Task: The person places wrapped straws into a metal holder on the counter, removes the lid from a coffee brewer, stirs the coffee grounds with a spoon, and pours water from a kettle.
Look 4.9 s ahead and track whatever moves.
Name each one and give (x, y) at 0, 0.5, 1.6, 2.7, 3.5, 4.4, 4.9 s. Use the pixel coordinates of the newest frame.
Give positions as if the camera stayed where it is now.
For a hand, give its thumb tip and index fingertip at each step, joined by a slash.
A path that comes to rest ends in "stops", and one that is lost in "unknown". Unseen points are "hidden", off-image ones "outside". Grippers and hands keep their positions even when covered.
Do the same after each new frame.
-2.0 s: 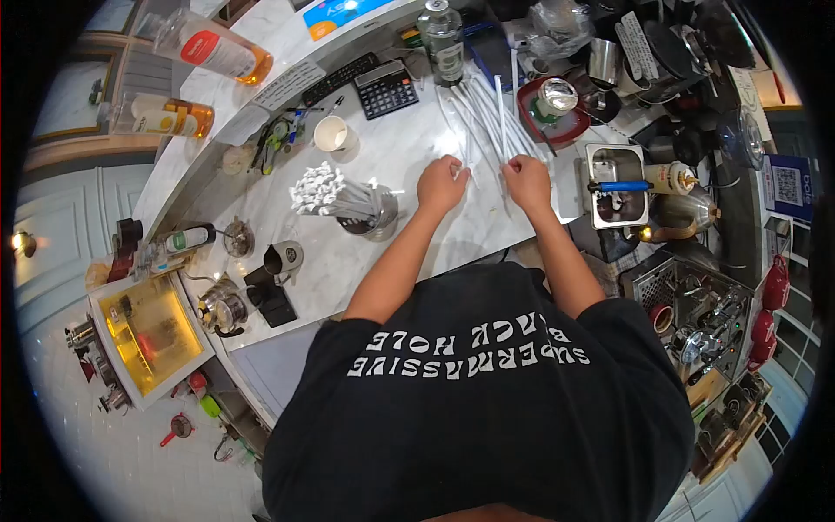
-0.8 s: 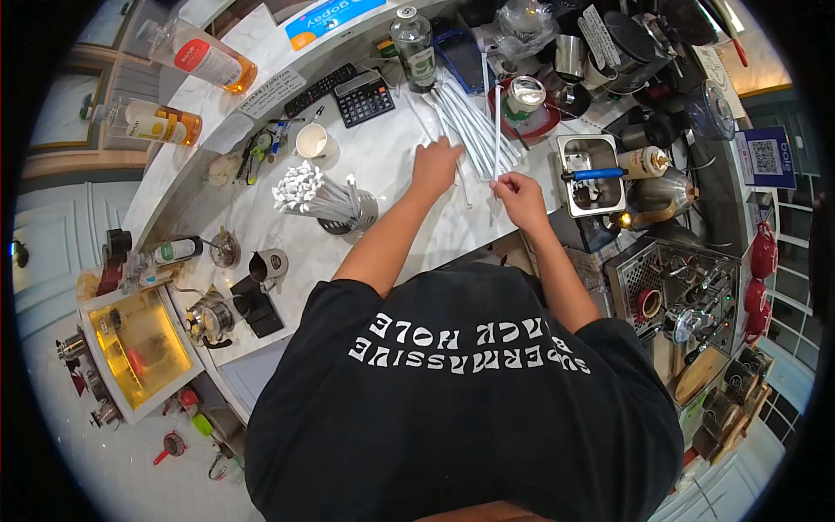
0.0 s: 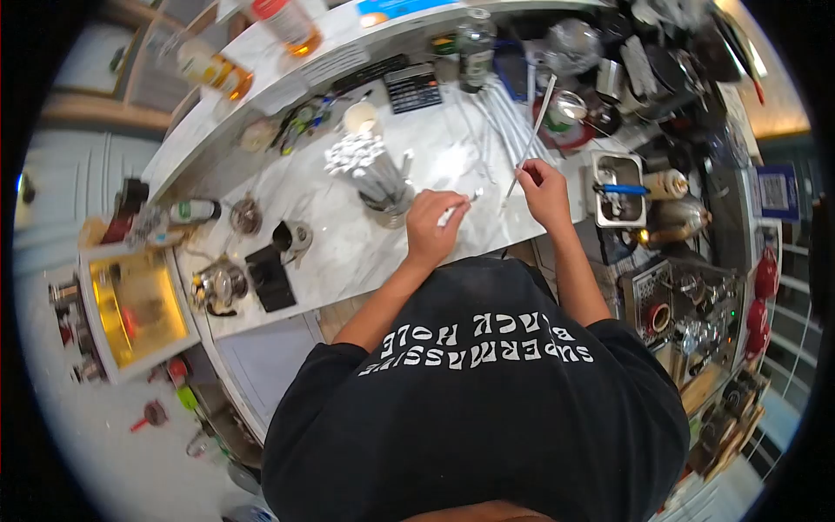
white wrapped straw: (534, 134) (395, 149) (398, 178) hidden hidden hidden hidden
white wrapped straw: (457, 207) (338, 238) hidden hidden hidden hidden hidden
white wrapped straw: hidden hidden hidden hidden (542, 158) (447, 131) (399, 180)
white wrapped straw: hidden hidden hidden (479, 144) (467, 149) (333, 214) (290, 219)
left hand: (465, 206)/(462, 202) (351, 242)/(343, 242) (343, 199)/(329, 188) (453, 203)/(449, 194) (468, 151)/(459, 151) (361, 235)/(353, 238) (321, 233)/(314, 238)
right hand: (515, 172)/(518, 172) (382, 188)/(386, 174) (397, 181)/(409, 166) (502, 170)/(507, 173) (542, 167)/(540, 158) (430, 193)/(428, 183) (408, 205)/(409, 186)

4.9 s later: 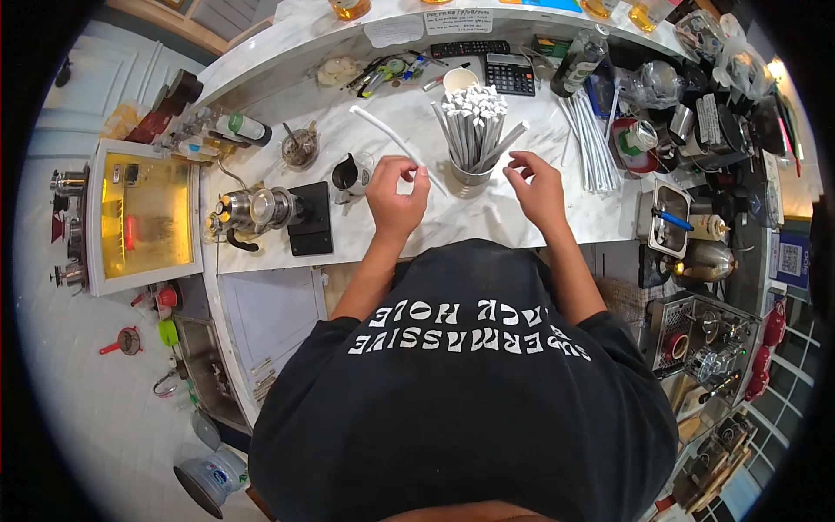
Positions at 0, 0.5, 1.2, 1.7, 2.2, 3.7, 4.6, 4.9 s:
white wrapped straw: (398, 141) (445, 130) hidden hidden hidden hidden hidden hidden
white wrapped straw: hidden hidden hidden hidden hidden (608, 140) (556, 141) (526, 132)
white wrapped straw: hidden hidden hidden hidden hidden (583, 151) (475, 162) (427, 126)
left hand: (422, 168)/(414, 170) (446, 146)/(437, 142) (466, 132)/(467, 106) (457, 184)/(441, 159) (548, 187)/(544, 181) (579, 150)/(577, 160) (467, 221)/(462, 217) (438, 203)/(432, 202)
right hand: (507, 172)/(511, 155) (526, 177)/(532, 167) (495, 137)/(499, 137) (566, 168)/(574, 164) (584, 166)/(589, 168) (607, 181)/(607, 180) (527, 178)/(534, 173) (498, 157)/(502, 150)

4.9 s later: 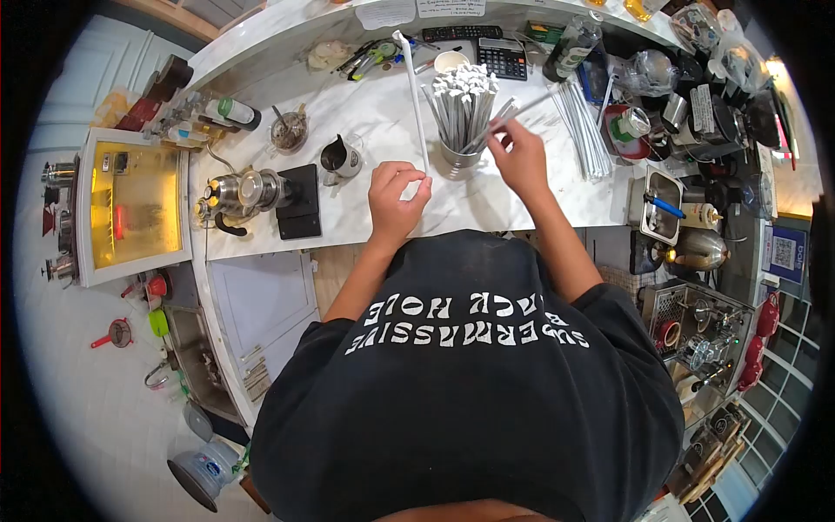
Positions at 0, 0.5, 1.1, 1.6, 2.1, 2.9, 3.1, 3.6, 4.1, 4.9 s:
white wrapped straw: (517, 112) (495, 137) (496, 138) (498, 122) (492, 120) hidden hidden hidden hidden hidden
white wrapped straw: (416, 104) (457, 78) hidden hidden hidden hidden hidden hidden hidden hidden
left hand: (427, 182)/(421, 180) (455, 143)/(449, 139) (431, 143)/(422, 132) (423, 147)/(416, 136) (423, 150)/(418, 137) (436, 144)/(428, 126) (440, 143)/(431, 123) (435, 151)/(426, 133) (430, 150)/(421, 132) (432, 156)/(423, 140)
right hand: (488, 136)/(493, 130) (495, 151)/(504, 139) (497, 140)/(508, 132) (489, 130)/(517, 117) (484, 123)/(492, 113) (490, 124)/(494, 108) (489, 130)/(493, 114) (491, 124)/(499, 122) (492, 110)/(498, 109) (480, 130)/(487, 129)

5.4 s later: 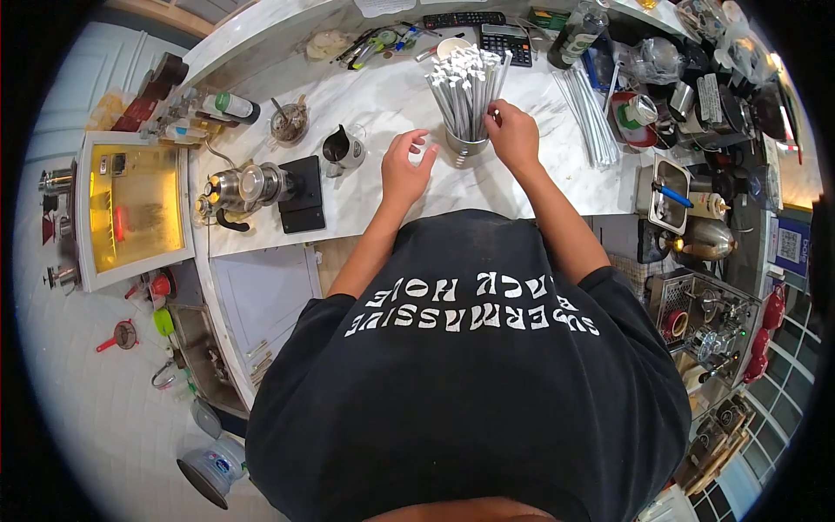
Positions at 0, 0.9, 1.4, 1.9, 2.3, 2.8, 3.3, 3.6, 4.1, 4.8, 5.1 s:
white wrapped straw: hidden hidden (611, 113) (611, 138) (622, 130) (548, 90) hidden hidden hidden hidden hidden
white wrapped straw: hidden hidden (580, 115) (571, 126) (568, 112) (472, 141) (414, 122) hidden hidden hidden hidden
left hand: (435, 149)/(426, 133) (531, 159)/(523, 142) (573, 136)/(561, 133) (567, 133)/(553, 130) (560, 135)/(554, 134) (478, 161)/(470, 162) (433, 138)/(423, 139) (453, 116)/(438, 99) (436, 116)/(421, 97) (447, 97)/(438, 64) (457, 100)/(460, 74)
right hand: (486, 116)/(492, 115) (587, 140)/(593, 141) (610, 146)/(613, 151) (609, 146)/(611, 150) (599, 146)/(599, 143) (529, 121)/(526, 109) (498, 142)/(504, 128) (498, 146)/(504, 139) (473, 104)/(482, 93) (473, 85)/(476, 82) (478, 84)/(477, 80)

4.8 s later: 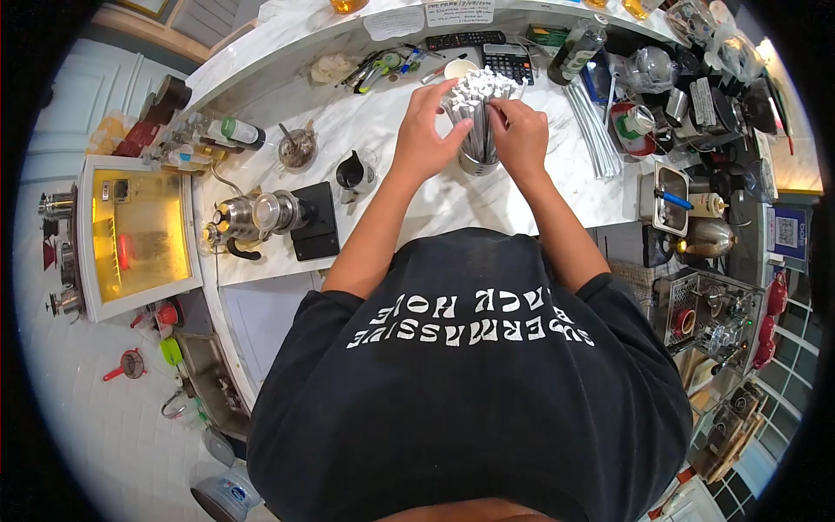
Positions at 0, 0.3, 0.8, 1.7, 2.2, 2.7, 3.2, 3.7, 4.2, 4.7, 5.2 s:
white wrapped straw: hidden hidden hidden hidden hidden hidden hidden (606, 107) (628, 125) (626, 124) (565, 120)
white wrapped straw: hidden hidden hidden hidden hidden hidden hidden (590, 125) (589, 143) (579, 163) (504, 152)
left hand: (467, 122)/(457, 89) (476, 125)/(477, 99) (469, 129)/(452, 87) (482, 188)/(474, 172) (527, 187)/(518, 175) (566, 162)/(558, 151) (564, 139)/(557, 134) (560, 144)/(556, 137) (582, 144)/(583, 146) (577, 168)/(580, 163) (507, 161)/(503, 157)
right hand: (489, 110)/(491, 105) (493, 108)/(492, 104) (490, 127)/(485, 114) (571, 152)/(578, 143) (589, 142)/(592, 140) (591, 144)/(593, 144) (588, 144)/(589, 145) (610, 133)/(609, 135) (627, 142)/(625, 144) (619, 150)/(619, 149) (555, 146)/(558, 140)

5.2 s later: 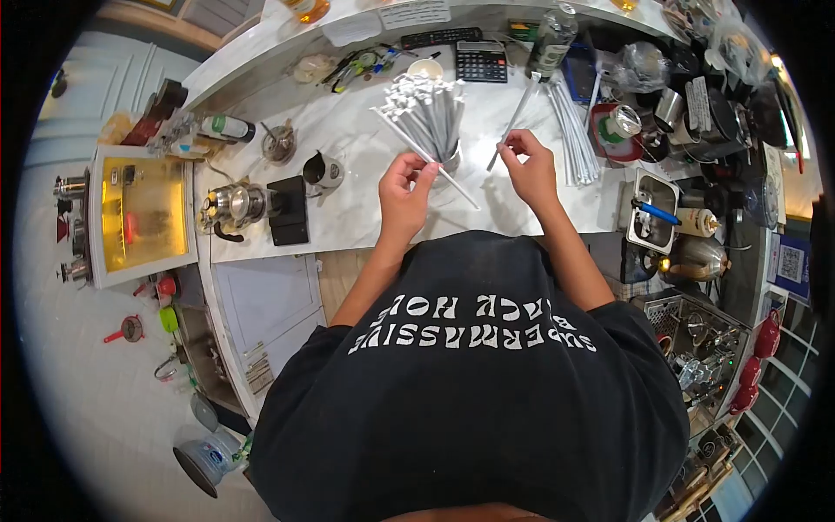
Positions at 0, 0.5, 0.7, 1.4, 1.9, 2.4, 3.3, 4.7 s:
white wrapped straw: (514, 120) (484, 92) hidden hidden hidden hidden hidden hidden
white wrapped straw: (424, 157) (354, 170) (341, 161) hidden hidden hidden hidden hidden
white wrapped straw: hidden hidden hidden hidden hidden hidden (574, 143) (555, 165)
left hand: (434, 164)/(431, 160) (366, 173)/(364, 170) (356, 164)/(354, 162) (394, 130)/(375, 99) (411, 132)/(393, 92) (403, 175)/(372, 148) (536, 159)/(537, 139) (520, 172)/(515, 170)
right hand: (501, 148)/(506, 141) (455, 126)/(464, 115) (451, 153)/(462, 137) (469, 156)/(481, 142) (446, 123)/(436, 96) (550, 158)/(563, 149) (576, 172)/(580, 171) (585, 186)/(587, 186)

